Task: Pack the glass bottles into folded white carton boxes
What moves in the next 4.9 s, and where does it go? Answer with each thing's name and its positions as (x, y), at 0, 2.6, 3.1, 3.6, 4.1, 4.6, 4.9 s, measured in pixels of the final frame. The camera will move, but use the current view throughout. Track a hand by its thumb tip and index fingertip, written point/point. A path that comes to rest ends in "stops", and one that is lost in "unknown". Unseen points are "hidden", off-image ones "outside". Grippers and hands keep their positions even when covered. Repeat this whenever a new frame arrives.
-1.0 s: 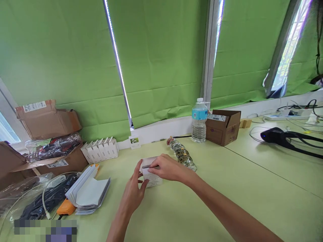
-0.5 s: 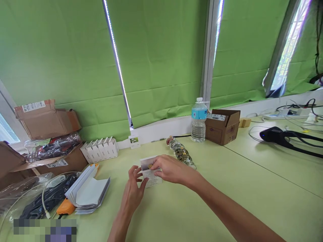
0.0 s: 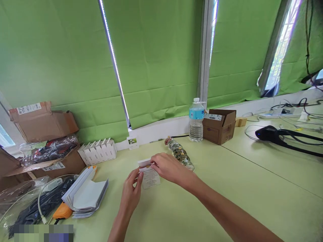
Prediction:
white carton with red picture: (149, 175) (150, 176) (148, 175) (148, 175) (147, 174) (146, 167) (146, 155)
left hand: (143, 174)/(145, 168) (141, 173)/(144, 169) (144, 177)/(144, 170) (141, 172)/(139, 165) (146, 179)/(142, 172) (138, 173)/(139, 173) (140, 175)/(142, 177)

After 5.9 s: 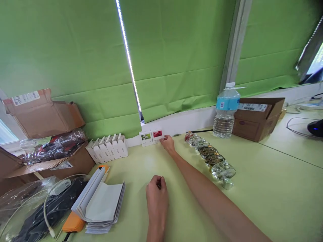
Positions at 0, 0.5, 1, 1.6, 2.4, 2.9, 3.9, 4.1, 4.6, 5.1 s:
white carton with printed text: (124, 146) (124, 146) (122, 146) (150, 162) (179, 177) (180, 174) stops
white folded cardboard insert: hidden hidden hidden hidden hidden (105, 215) (99, 194) (118, 194) (189, 212) (188, 208)
left hand: (162, 179)/(166, 186) (153, 172)/(161, 182) (140, 175)/(153, 180) (151, 174)/(142, 170) (178, 186)/(171, 175) (152, 176)/(150, 171) (91, 197)/(92, 190) (94, 202)/(92, 190) outside/(170, 199) (177, 205)/(167, 183)
right hand: (162, 139)/(165, 136) (137, 151)/(136, 151) (120, 151)/(120, 148) (154, 162)/(148, 158) (190, 202)/(195, 214) (190, 210)/(193, 219) (189, 211)/(190, 218) (190, 219)/(187, 219) (211, 221)/(186, 199) (215, 220)/(191, 204)

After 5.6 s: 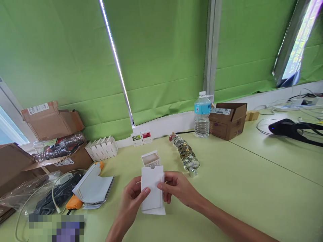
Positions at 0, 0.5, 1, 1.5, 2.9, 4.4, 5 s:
white carton with printed text: (151, 161) (151, 161) (156, 173) (156, 171) (155, 169) (152, 165) (150, 164)
white folded cardboard insert: (152, 190) (167, 163) (160, 156) (155, 155) (150, 154) (149, 155) (147, 154)
left hand: (151, 188)/(152, 180) (146, 173)/(145, 164) (152, 171)/(149, 162) (150, 170)/(146, 161) (151, 172)/(147, 163) (151, 174)/(148, 168) (147, 170)/(139, 163)
right hand: (160, 187)/(156, 185) (174, 159)/(172, 159) (171, 151)/(166, 149) (161, 152)/(159, 150) (155, 147)/(152, 149) (199, 161)/(197, 158) (197, 167)/(195, 162)

